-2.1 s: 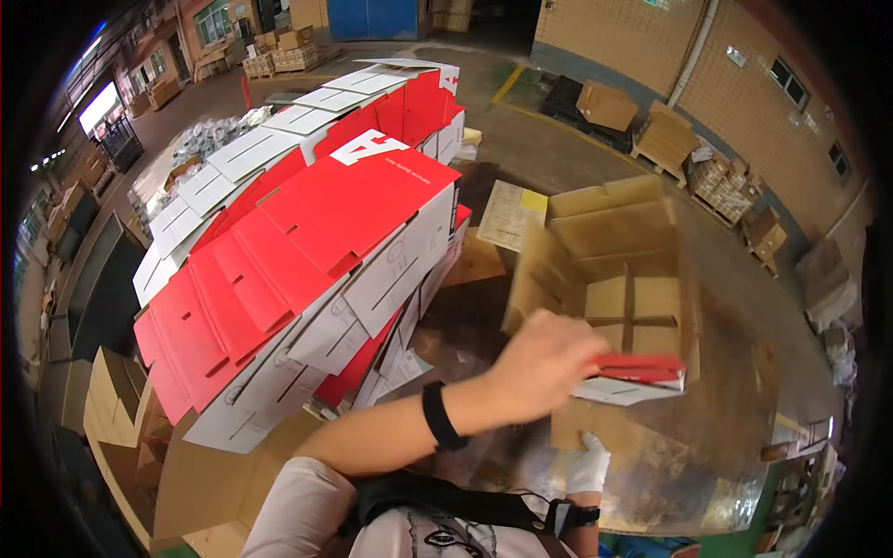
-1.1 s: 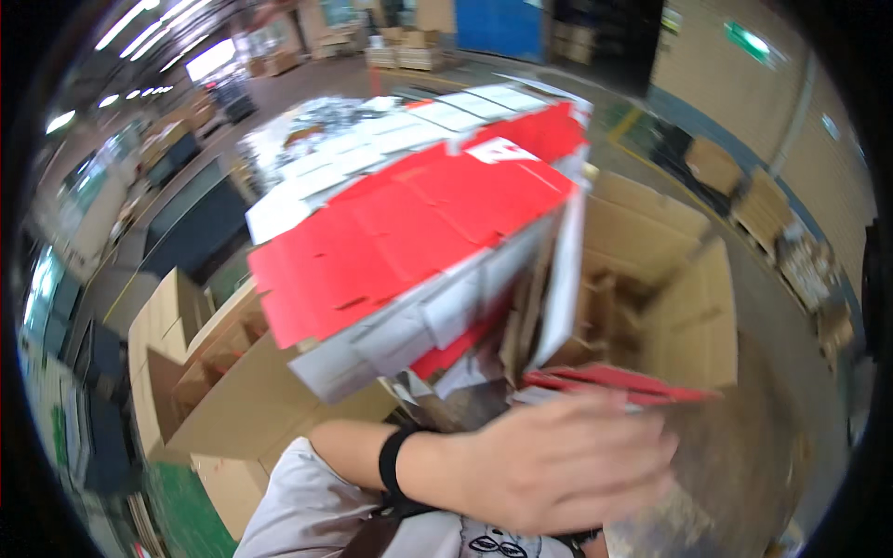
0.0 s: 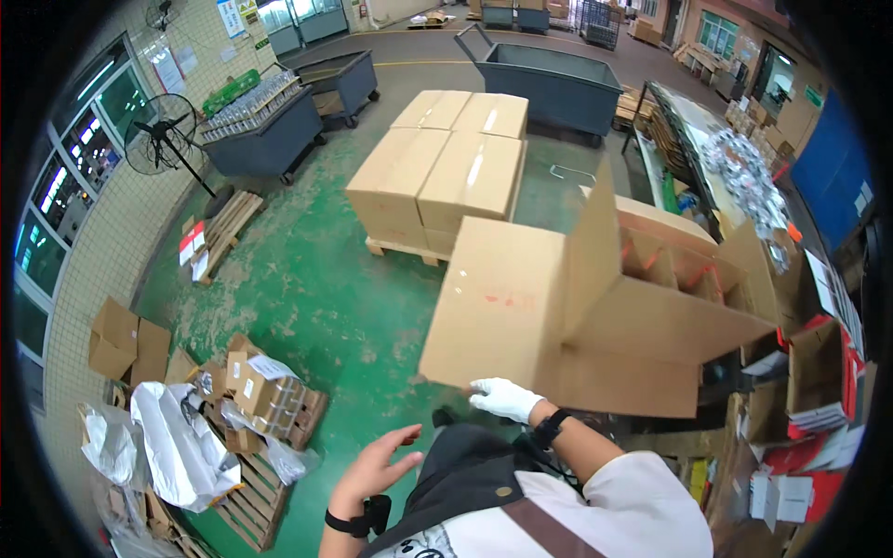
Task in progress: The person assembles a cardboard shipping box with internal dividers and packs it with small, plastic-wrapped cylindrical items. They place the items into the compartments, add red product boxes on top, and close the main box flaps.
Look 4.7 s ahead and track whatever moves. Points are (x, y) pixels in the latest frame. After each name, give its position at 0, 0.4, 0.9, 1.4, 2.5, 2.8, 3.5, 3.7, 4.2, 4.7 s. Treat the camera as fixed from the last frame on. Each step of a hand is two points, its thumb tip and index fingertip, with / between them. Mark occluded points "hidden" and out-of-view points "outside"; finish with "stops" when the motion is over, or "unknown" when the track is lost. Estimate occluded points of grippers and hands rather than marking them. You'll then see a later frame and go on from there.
large brown shipping carton: (667, 286) (667, 286) (667, 286) (667, 286) (668, 302) (651, 314) (647, 334) (646, 306) stops
cart topped with flat cardboard: (500, 307) (507, 300) (507, 296) (506, 315) (491, 345) (506, 276) (495, 297) hidden hidden hidden
red and white ARCO box: hidden hidden hidden hidden (810, 283) (810, 283) (810, 283) (810, 283) (799, 289) (778, 208)
red and white ARCO box: hidden hidden hidden hidden (802, 289) (802, 289) (802, 289) (802, 289) (795, 249) (763, 169)
left hand: (420, 458)/(416, 426) (279, 408)/(275, 412) (304, 207)/(302, 213) (414, 171)/(414, 174) (603, 219)/(616, 225) (588, 236)/(607, 246) (672, 198)/(673, 208) (732, 184)/(734, 195) (802, 278)/(813, 276) (763, 192)/(794, 188)
right hand: (472, 402)/(470, 389) (447, 342)/(455, 345) (428, 324)/(463, 338) (437, 296)/(466, 306) (469, 284)/(468, 292) (596, 206)/(591, 213) (645, 235)/(638, 245) (760, 253)/(762, 264) (778, 239)/(781, 245) (755, 149)/(756, 160)

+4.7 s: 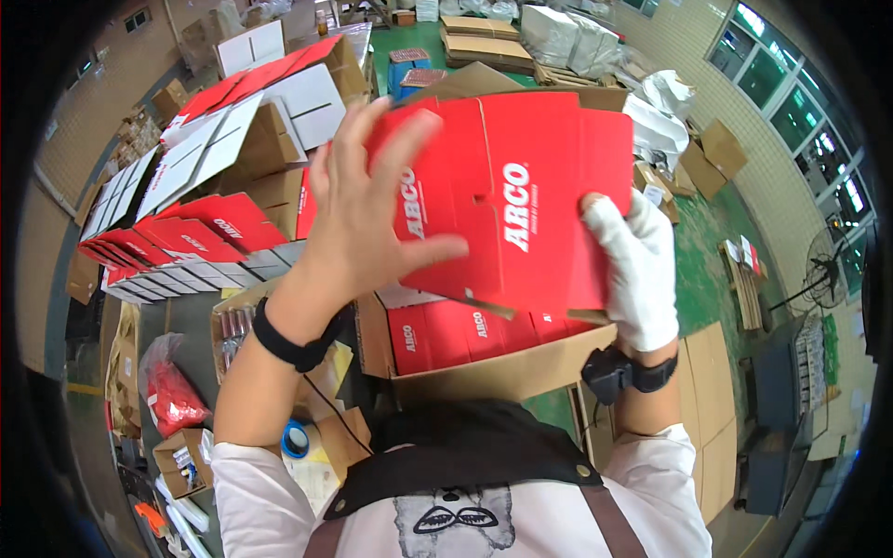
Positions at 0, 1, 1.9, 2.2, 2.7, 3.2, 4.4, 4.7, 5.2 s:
red and white ARCO box: (412, 202) (430, 308) (420, 311) stops
red and white ARCO box: (523, 202) (568, 288) (508, 293) stops
red and white ARCO box: (202, 195) (202, 195) hidden hidden (518, 189) (483, 207) (165, 181) (184, 204) (164, 207)
red and white ARCO box: (244, 188) (244, 188) (220, 194) (316, 190) (555, 216) (699, 283) (614, 254) (671, 215) (598, 258)
left hand: (458, 239)/(428, 120) (393, 373)/(404, 328) (207, 222)/(215, 195) (308, 140)/(291, 122) (542, 225)/(546, 136) (419, 184)/(420, 154) (115, 239)/(104, 227) (125, 236)/(122, 238) (463, 369)/(461, 325)
right hand: (588, 196)/(568, 186) (580, 268)/(584, 275) (532, 322)/(524, 306) (571, 283)/(605, 223) (574, 270)/(567, 263) (749, 355)/(763, 335) (663, 233)/(665, 235) (695, 212)/(696, 210) (574, 285)/(575, 282)

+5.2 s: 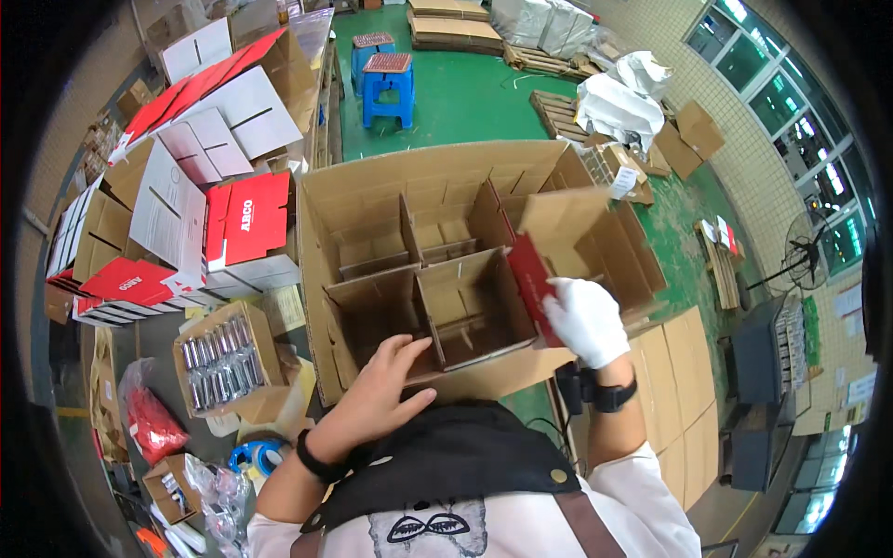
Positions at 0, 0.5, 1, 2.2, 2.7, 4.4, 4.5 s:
plastic-wrapped metal cylinders: hidden hidden hidden (303, 512) (268, 499) (365, 250) (365, 250)
plastic-wrapped metal cylinders: hidden hidden hidden outside (304, 557) (331, 264) (333, 264)
left hand: (434, 393)/(431, 347) (458, 369)/(450, 358) (438, 400)/(415, 383) (351, 553)/outside (333, 555)/outside (326, 278)/(320, 283) (334, 262)/(331, 270)
right hand: (552, 300)/(554, 295) (544, 280)/(548, 282) (504, 267)/(495, 234) (304, 537)/(275, 528) (283, 529)/(266, 520) (367, 277)/(360, 281) (369, 267)/(360, 271)

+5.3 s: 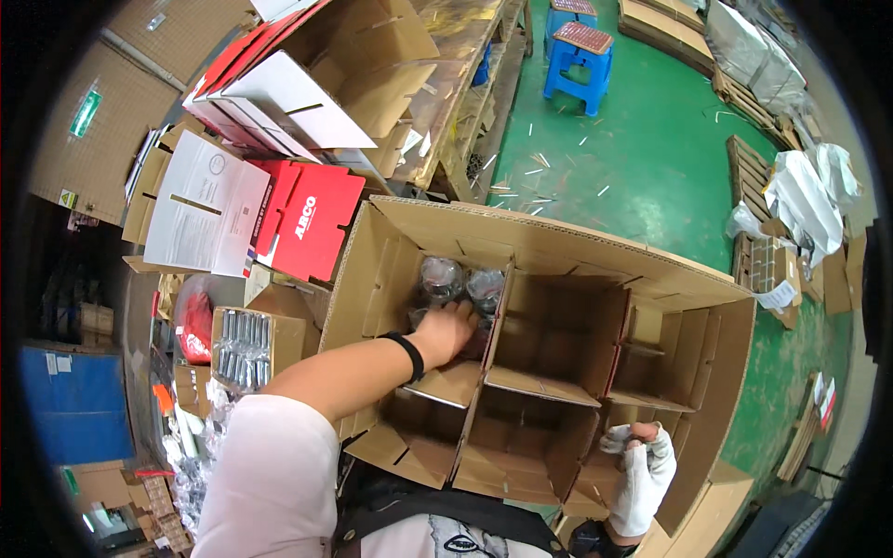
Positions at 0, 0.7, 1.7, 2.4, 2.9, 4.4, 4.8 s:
plastic-wrapped metal cylinders: (453, 332) (453, 328) hidden hidden hidden (435, 330) (435, 330)
plastic-wrapped metal cylinders: hidden hidden hidden (263, 512) (256, 512) (531, 303) (539, 312)
plastic-wrapped metal cylinders: hidden hidden hidden (291, 530) outside (298, 520) (293, 513)
left hand: (458, 336)/(466, 319) (472, 309)/(475, 297) (480, 393)/(469, 388) (278, 528)/(272, 545) outside outside/(302, 542) (283, 535)/(284, 510)
right hand: (633, 441)/(633, 429) (613, 436)/(615, 422) (546, 485)/(537, 463) (254, 537)/(249, 523) (260, 524)/(247, 510) (505, 325)/(519, 288) (495, 308)/(498, 292)

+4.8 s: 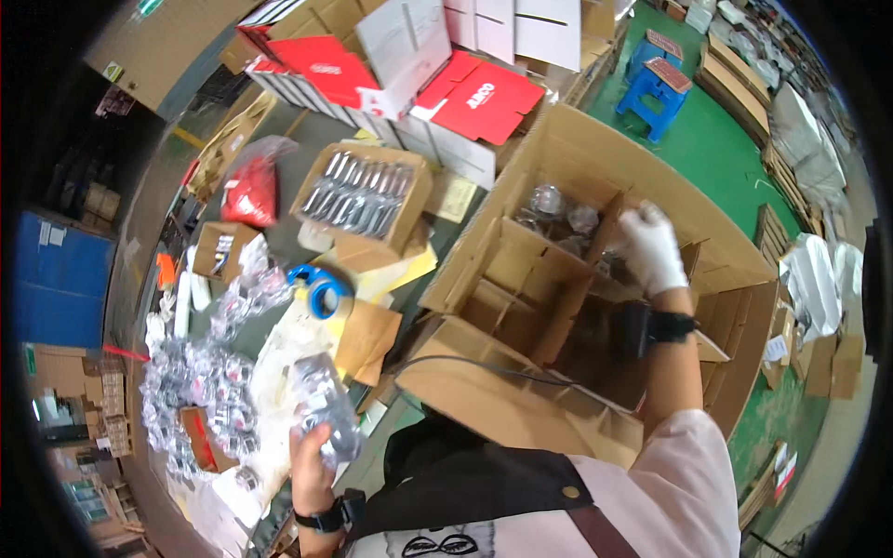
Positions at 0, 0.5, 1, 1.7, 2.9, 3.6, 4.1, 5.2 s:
large brown shipping carton: (600, 293) (600, 293) (626, 308) (598, 279) stops
cart topped with flat cardboard: hidden (591, 542) (681, 449) (737, 355) stops
plastic-wrapped metal cylinders: (324, 407) (313, 373) (500, 351) (605, 286) hidden hidden hidden (604, 287)
plastic-wrapped metal cylinders: hidden hidden hidden hidden hidden (249, 368) (252, 389) (677, 310)
plastic-wrapped metal cylinders: hidden hidden hidden hidden hidden (261, 422) (289, 442) hidden
left hand: (321, 425)/(322, 396) (314, 400)/(321, 372) (481, 383)/(498, 338) (627, 298)/(611, 292) (434, 393)/(436, 379) (287, 428)/(270, 422) (299, 445)/(276, 437) (253, 425)/(249, 408)

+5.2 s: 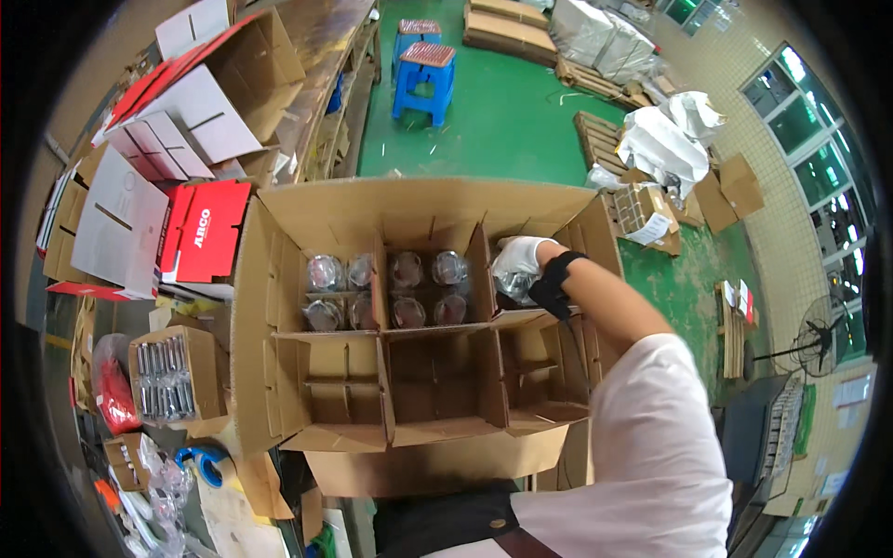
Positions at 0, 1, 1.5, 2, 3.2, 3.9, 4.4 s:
plastic-wrapped metal cylinders: (516, 283) (498, 261) (498, 261) (498, 261) hidden hidden hidden
left hand: outside (515, 332)/(518, 318) (513, 305)/(510, 291) (474, 276)/(471, 275) outside outside outside
right hand: (511, 290)/(508, 288) (692, 423)/(688, 421) (661, 402)/(657, 397) (651, 413)/(647, 409) (474, 269)/(476, 259) outside/(236, 552) outside/(216, 556)

